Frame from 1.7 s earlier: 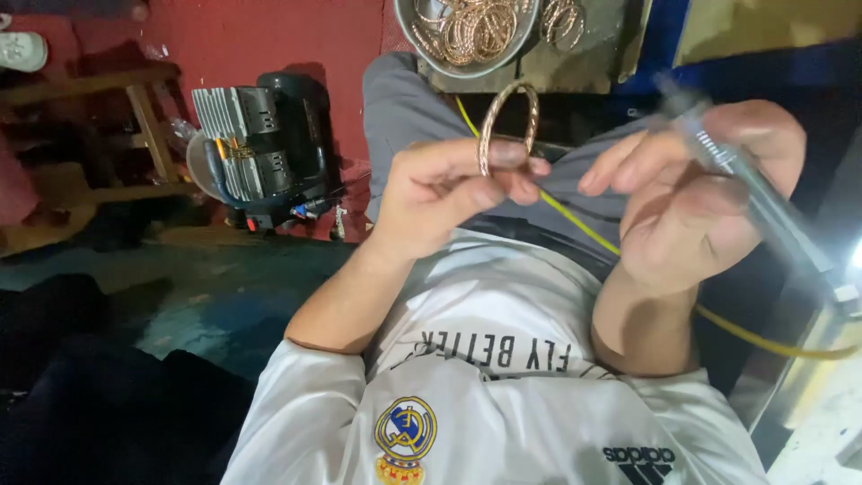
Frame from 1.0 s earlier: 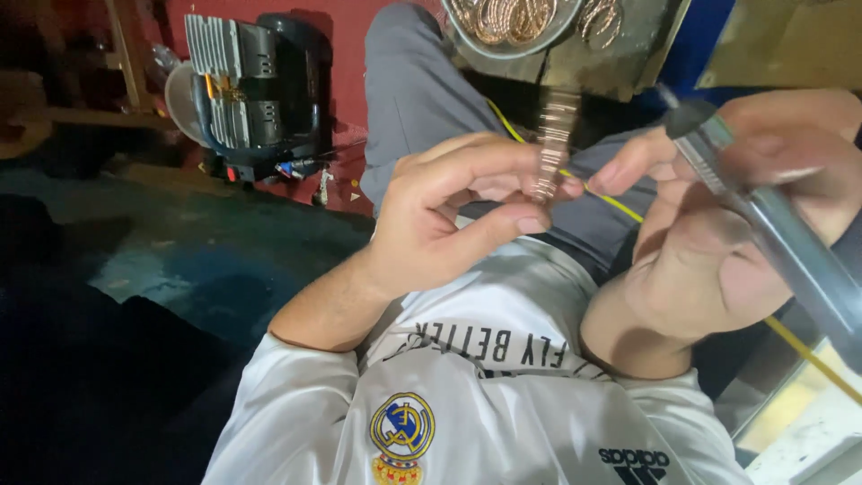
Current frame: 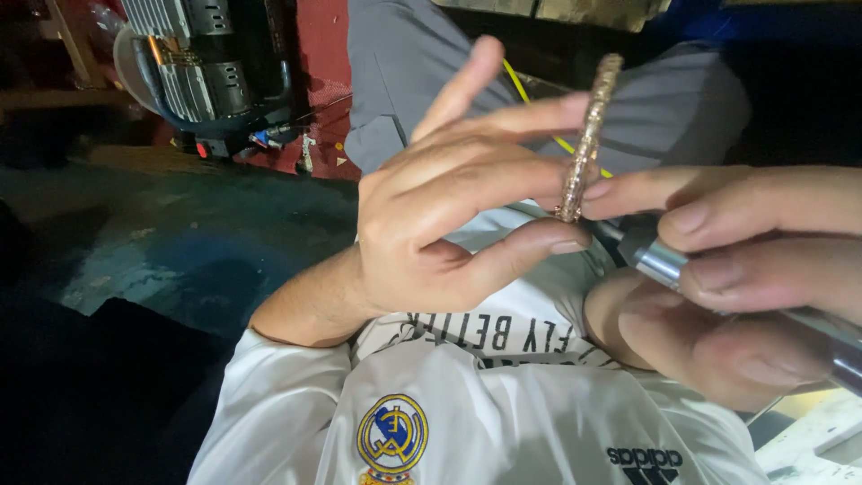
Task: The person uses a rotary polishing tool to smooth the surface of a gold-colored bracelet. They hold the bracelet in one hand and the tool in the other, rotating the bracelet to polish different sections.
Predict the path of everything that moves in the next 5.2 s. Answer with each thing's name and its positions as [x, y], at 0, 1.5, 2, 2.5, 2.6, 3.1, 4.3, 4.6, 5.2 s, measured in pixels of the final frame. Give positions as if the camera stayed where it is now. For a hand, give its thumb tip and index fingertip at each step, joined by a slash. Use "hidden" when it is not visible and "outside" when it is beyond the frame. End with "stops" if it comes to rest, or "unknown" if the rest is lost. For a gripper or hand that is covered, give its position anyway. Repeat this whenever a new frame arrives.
gold-colored textured bracelet: [590, 137] [523, 142] [520, 144] [515, 143] [514, 141] [510, 141] [529, 131] [534, 125] [546, 122]
silver rotary polishing tool: [748, 303] hidden hidden [732, 285] [731, 286] [728, 284] [726, 278] [726, 283] [721, 283]
left hand: [589, 229]/[571, 186] [574, 223]/[555, 173] [575, 215]/[547, 170] [574, 209]/[543, 168] [573, 206]/[542, 166] [574, 203]/[544, 166] [568, 202]/[551, 163] [566, 204]/[550, 167] [562, 206]/[553, 166]

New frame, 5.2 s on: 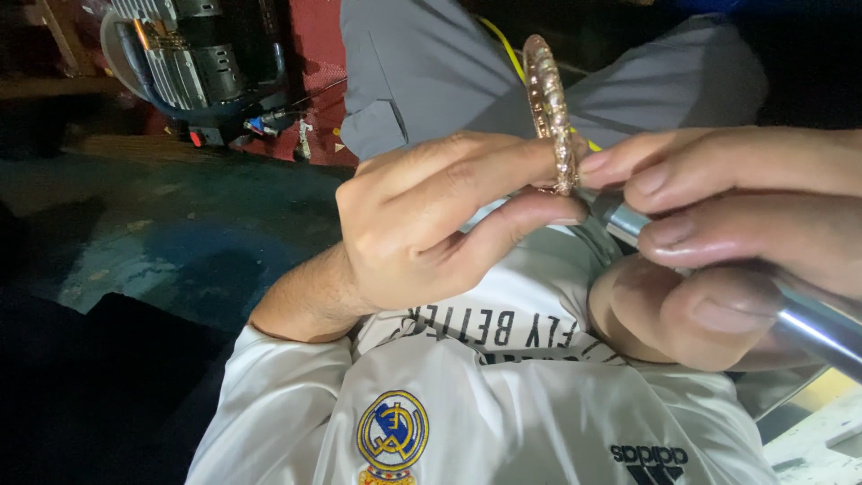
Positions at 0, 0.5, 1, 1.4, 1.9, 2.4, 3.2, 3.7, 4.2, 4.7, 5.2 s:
gold-colored textured bracelet: [552, 113] [549, 109] [553, 110] [553, 109] [545, 119] [538, 132] [539, 131] [514, 150] [518, 145] [535, 128] [548, 118]
silver rotary polishing tool: [738, 284] [736, 282] [736, 284] [731, 281] [799, 319] [825, 342] [822, 340] [802, 342] [795, 331] [803, 317] [801, 320]
left hand: [568, 205]/[560, 162] [567, 202]/[553, 166] [569, 204]/[560, 166] [567, 206]/[560, 154] [570, 211]/[565, 161] [575, 210]/[568, 164] [571, 214]/[564, 183] [566, 206]/[557, 201] [565, 206]/[549, 189] [565, 202]/[556, 169] [565, 199]/[561, 174]
right hand: [694, 258]/[654, 200] [673, 308]/[663, 240] [668, 287]/[671, 232] [658, 273]/[667, 231] [718, 301]/[651, 219] [732, 313]/[655, 217] [773, 348]/[670, 239] [731, 333]/[648, 241] [727, 320]/[639, 232] [741, 307]/[650, 216] [742, 301]/[647, 218]

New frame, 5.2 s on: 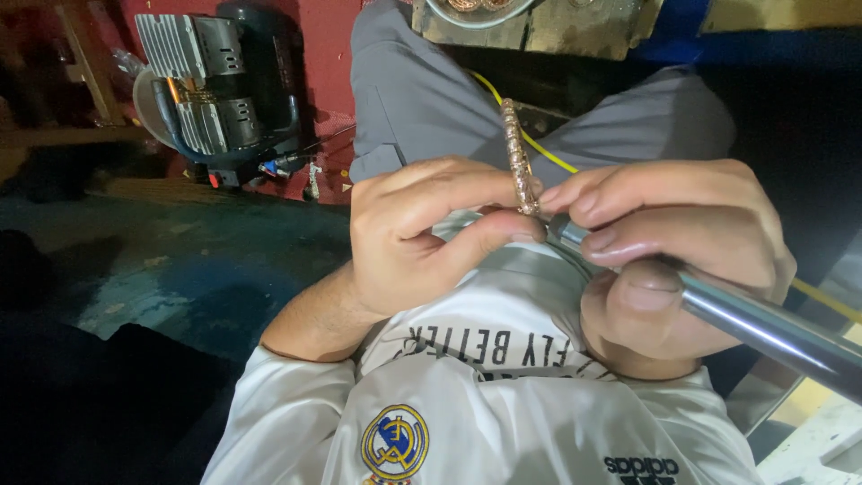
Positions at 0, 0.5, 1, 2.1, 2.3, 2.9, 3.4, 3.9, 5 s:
gold-colored textured bracelet: [519, 156] [513, 156] [495, 160] [561, 157] [547, 158] [498, 177] [504, 169] [520, 163] [539, 162]
silver rotary polishing tool: [704, 300] [702, 298] [701, 298] [744, 282] [726, 299] [690, 322] [687, 318] stops
left hand: [536, 220]/[532, 200] [534, 221]/[527, 201] [534, 221]/[527, 199] [543, 242]/[537, 199] [547, 253]/[535, 196] [543, 248]/[525, 214] [543, 239]/[528, 209] stops
right hand: [650, 282]/[598, 232] [648, 284]/[601, 233] [653, 281]/[600, 231] [742, 367]/[673, 177] [688, 340]/[666, 234] [654, 326]/[630, 265] [644, 312]/[629, 262] [641, 318]/[625, 266] [671, 316]/[640, 262]

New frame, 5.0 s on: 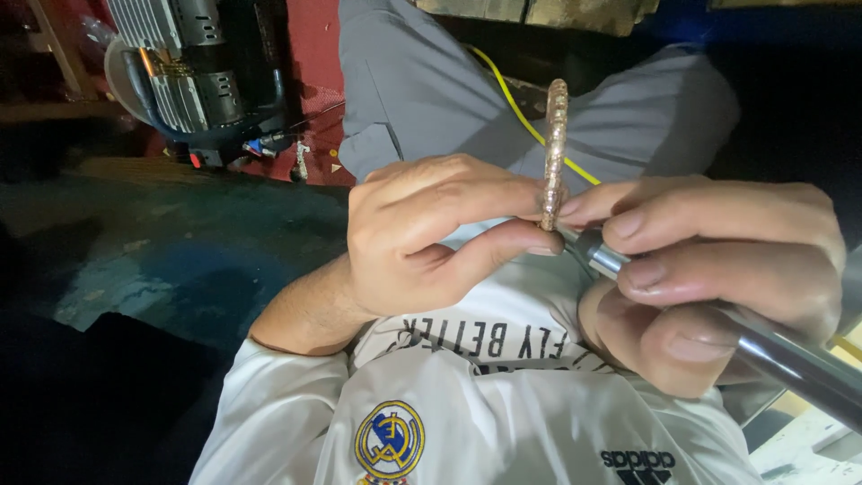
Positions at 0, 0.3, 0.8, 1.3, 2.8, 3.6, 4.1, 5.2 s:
gold-colored textured bracelet: [554, 154] [538, 155] [508, 161] [498, 154] [490, 158] [512, 149] [525, 146] [551, 143]
silver rotary polishing tool: [722, 325] [718, 320] [721, 313] [716, 303] [717, 297] [727, 305] stops
left hand: [555, 235]/[546, 205] [554, 239]/[540, 204] [560, 237]/[543, 193] [554, 221]/[529, 187] [560, 204]/[524, 182] [555, 220]/[534, 190] [550, 219]/[536, 194] [553, 221]/[541, 195]
right hand: [702, 330]/[661, 264] [702, 328]/[656, 263] [685, 303]/[660, 239] [680, 303]/[639, 242] [666, 284]/[640, 234] [694, 290]/[650, 242] [693, 292]/[644, 248] [685, 304]/[646, 257]

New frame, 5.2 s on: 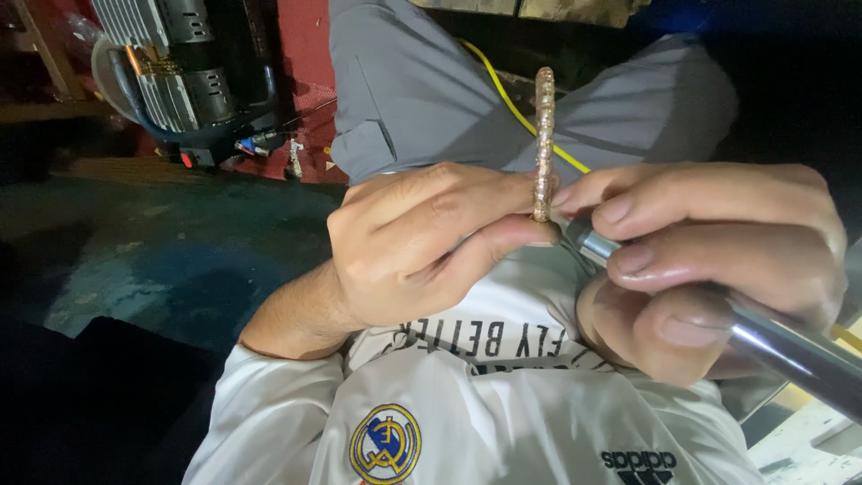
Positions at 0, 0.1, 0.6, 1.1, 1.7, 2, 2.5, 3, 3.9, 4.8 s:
gold-colored textured bracelet: [543, 144] [543, 145] [533, 148] [508, 154] [494, 154] [486, 159] [501, 150] [519, 144] [547, 145] [510, 156]
right hand: [681, 311]/[641, 260] [680, 309]/[641, 259] [695, 311]/[639, 258] [679, 305]/[629, 252] [690, 299]/[633, 245] [684, 299]/[622, 243] [695, 294]/[634, 241] [685, 289]/[629, 242] [689, 299]/[637, 252] [674, 303]/[633, 253]

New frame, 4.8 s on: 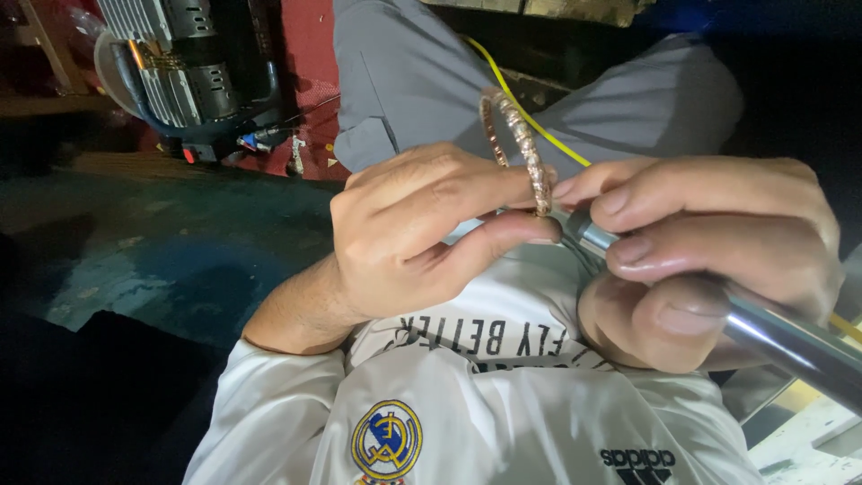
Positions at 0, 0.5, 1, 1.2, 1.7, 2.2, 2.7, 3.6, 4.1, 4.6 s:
gold-colored textured bracelet: [519, 150] [570, 129] [554, 131] [566, 133] [567, 142] [570, 141] [553, 142] [500, 157] [494, 152] [494, 148]
silver rotary polishing tool: [725, 311] [819, 215] [756, 264] [748, 316] [737, 321] [728, 317] [727, 310] [716, 299] [713, 294] [714, 287]
left hand: [552, 227]/[541, 191] [544, 232]/[551, 175] [552, 227]/[553, 184] [557, 224]/[552, 182] [556, 229]/[553, 197] [553, 225]/[556, 196] [557, 226]/[551, 193] [560, 226]/[537, 191] [563, 217]/[533, 181] [561, 203]/[532, 175]
right hand: [683, 296]/[640, 247] [841, 341]/[763, 225] [699, 291]/[670, 178] [685, 352]/[686, 277] [683, 333]/[693, 289] [673, 317]/[636, 270] [672, 315]/[671, 257] [688, 307]/[663, 238] [647, 288]/[606, 255] [673, 284]/[632, 228]

